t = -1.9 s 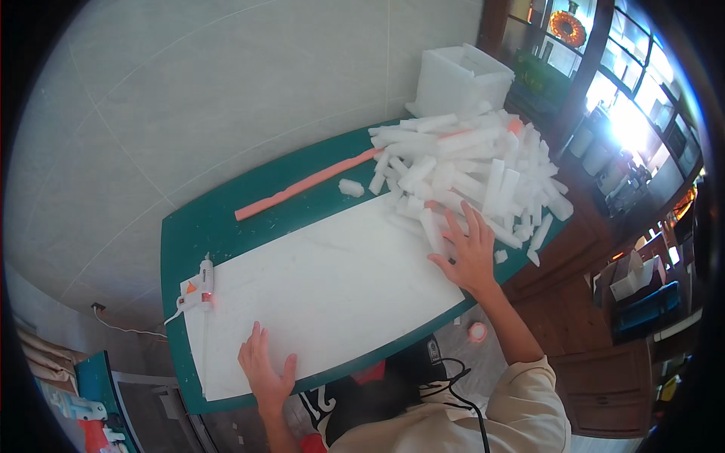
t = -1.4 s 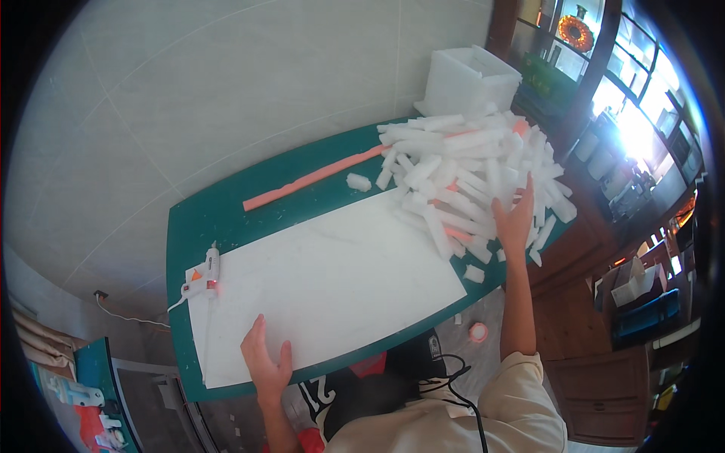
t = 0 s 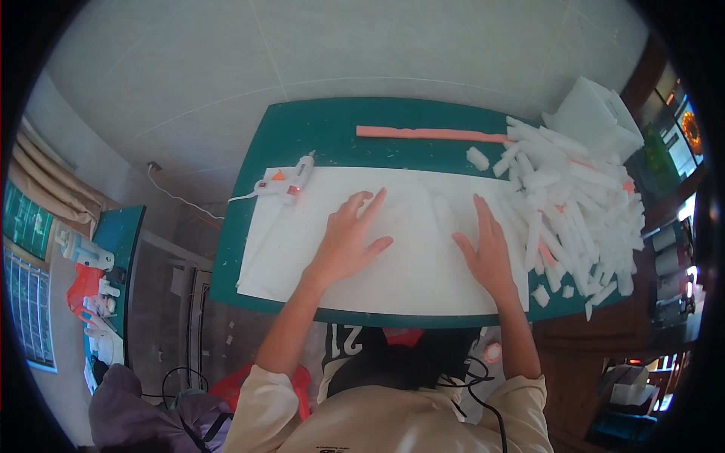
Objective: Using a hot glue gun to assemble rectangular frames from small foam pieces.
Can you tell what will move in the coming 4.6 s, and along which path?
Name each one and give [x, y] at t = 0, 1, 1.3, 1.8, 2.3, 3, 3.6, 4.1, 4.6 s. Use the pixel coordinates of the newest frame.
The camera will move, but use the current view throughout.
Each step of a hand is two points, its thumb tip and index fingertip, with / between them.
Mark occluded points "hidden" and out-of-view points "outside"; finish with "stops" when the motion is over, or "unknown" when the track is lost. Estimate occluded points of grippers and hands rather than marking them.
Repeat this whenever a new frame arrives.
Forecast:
white hot glue gun: [292, 183] [241, 133] [310, 150] [322, 178] [331, 181] [337, 191] [348, 204] stops
long white foam strip: [436, 215] [398, 209] [408, 198] [412, 194] [401, 206] [410, 202] stops
left hand: [379, 233]/[378, 200] [258, 158]/[259, 147] [313, 172]/[321, 158] [333, 200]/[341, 184] [331, 204]/[340, 183] [341, 206]/[345, 191] [350, 218]/[349, 215] [347, 219]/[345, 219] [347, 217]/[345, 213]
right hand: [461, 237]/[478, 200] [400, 223]/[390, 198] [418, 213]/[420, 193] [427, 208]/[432, 189] [419, 219]/[420, 209] [432, 220]/[431, 204] stops

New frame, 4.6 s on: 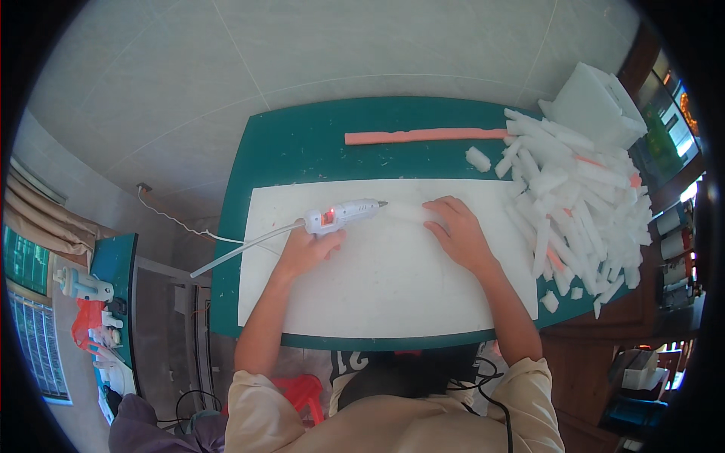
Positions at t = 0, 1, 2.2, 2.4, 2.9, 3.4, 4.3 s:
white hot glue gun: [339, 216] [330, 210] [322, 222] [323, 223] [323, 224] [311, 227] [311, 227]
long white foam strip: [411, 212] [418, 203] [405, 224] stops
small white foam block: [478, 160] [478, 160] [478, 160] [473, 154] [439, 168] [372, 216] [376, 214]
left hand: [341, 234]/[339, 228] [336, 226]/[337, 224] [303, 248]/[308, 225] [304, 247]/[309, 224] [295, 233]/[295, 207] [380, 231]/[372, 203] [378, 230]/[375, 206]
right hand: [431, 226]/[429, 210] [435, 219]/[435, 202] [471, 186]/[468, 163] [477, 160]/[475, 140] [442, 182]/[443, 158] [383, 240]/[386, 213] [418, 237]/[410, 226]

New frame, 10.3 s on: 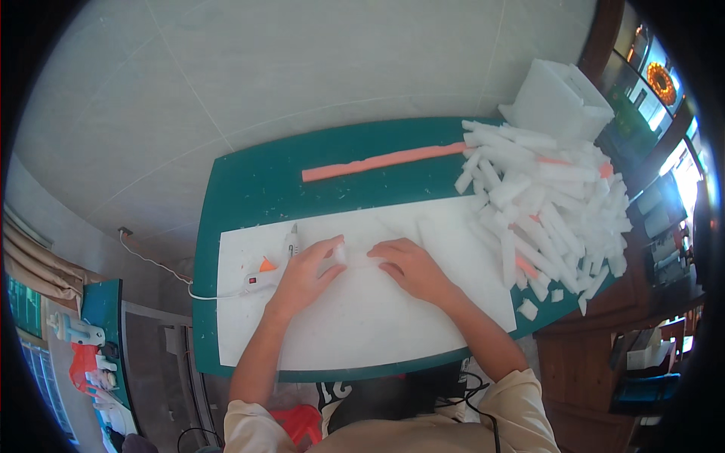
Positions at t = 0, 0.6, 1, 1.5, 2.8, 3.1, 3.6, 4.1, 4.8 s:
long white foam strip: [366, 260] [364, 259] [366, 258] [364, 258] [359, 299] [350, 315] [347, 297] [358, 259] [348, 261]
small white foam block: [340, 254] [337, 255] [339, 255] [338, 254] [366, 251] [383, 278] [389, 272] [388, 250] [377, 251]
left hand: [342, 270]/[340, 238] [342, 271]/[342, 241] [343, 269]/[343, 240] [347, 272]/[343, 227] [351, 271]/[360, 255] [357, 283]/[370, 260] [350, 281]/[360, 261] [282, 240]/[290, 235] [278, 237]/[287, 232]
right hand: [385, 269]/[375, 256] [386, 268]/[380, 252] [386, 268]/[380, 251] [387, 266]/[382, 249] [386, 278]/[368, 243] [381, 304]/[359, 267] [379, 297]/[372, 273] [382, 271]/[386, 238] [461, 180]/[459, 180]

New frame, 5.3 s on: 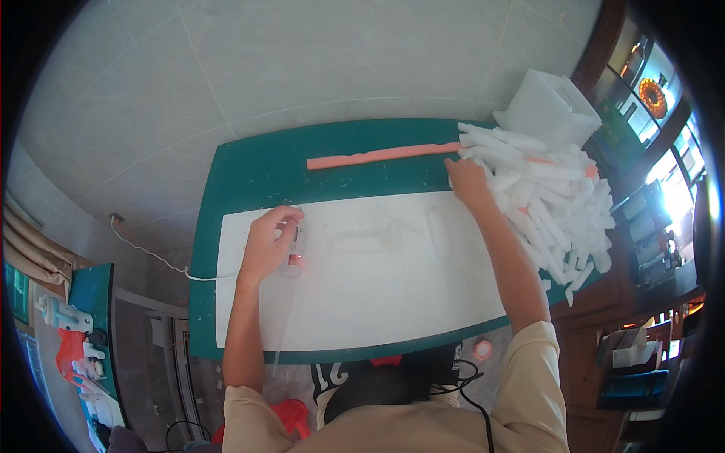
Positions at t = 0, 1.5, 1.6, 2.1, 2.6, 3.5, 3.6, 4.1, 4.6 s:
white hot glue gun: [292, 248] [278, 242] [274, 242] [298, 301] [300, 301] [301, 304] [295, 296] [274, 257] [260, 259]
small white foam block: [453, 179] [410, 226] [408, 229] [380, 257] [380, 262] [390, 256] [404, 247] [388, 222] [356, 229]
left hand: [292, 223]/[301, 216] [271, 263]/[271, 242] [271, 263]/[269, 243] [305, 320]/[312, 306] [308, 318]/[313, 310] [309, 321]/[310, 309] [297, 311]/[296, 300] [259, 282]/[262, 258] [314, 265]/[311, 222]
right hand: [454, 175]/[451, 169] [414, 240]/[405, 215] [412, 241]/[402, 216] [385, 267]/[374, 246] [383, 270]/[373, 252] [397, 264]/[388, 245] [406, 256]/[397, 234] [390, 240]/[384, 216] [359, 243]/[359, 226]

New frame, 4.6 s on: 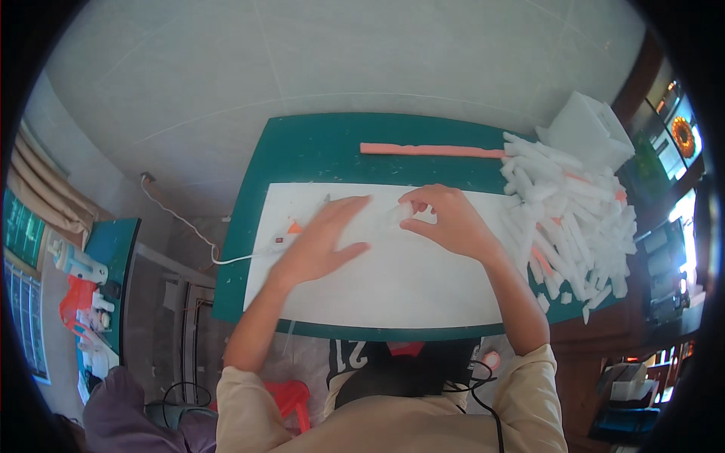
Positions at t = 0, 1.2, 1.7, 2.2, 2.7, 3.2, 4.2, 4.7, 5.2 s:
long white foam strip: [383, 220] [398, 231] stops
small white foam block: [406, 211] [366, 218] [368, 220] [367, 219] [369, 221] stops
left hand: [358, 241]/[362, 199] [368, 234]/[368, 212] [368, 236]/[368, 215] [368, 234]/[370, 213] [368, 235]/[370, 216] stops
right hand: [408, 225]/[408, 209] [428, 247]/[436, 199] [428, 247]/[433, 203] [428, 246]/[433, 202] [428, 246]/[433, 203] [428, 245]/[433, 201] [431, 246]/[437, 202] [429, 246]/[435, 204] [429, 248]/[433, 208]

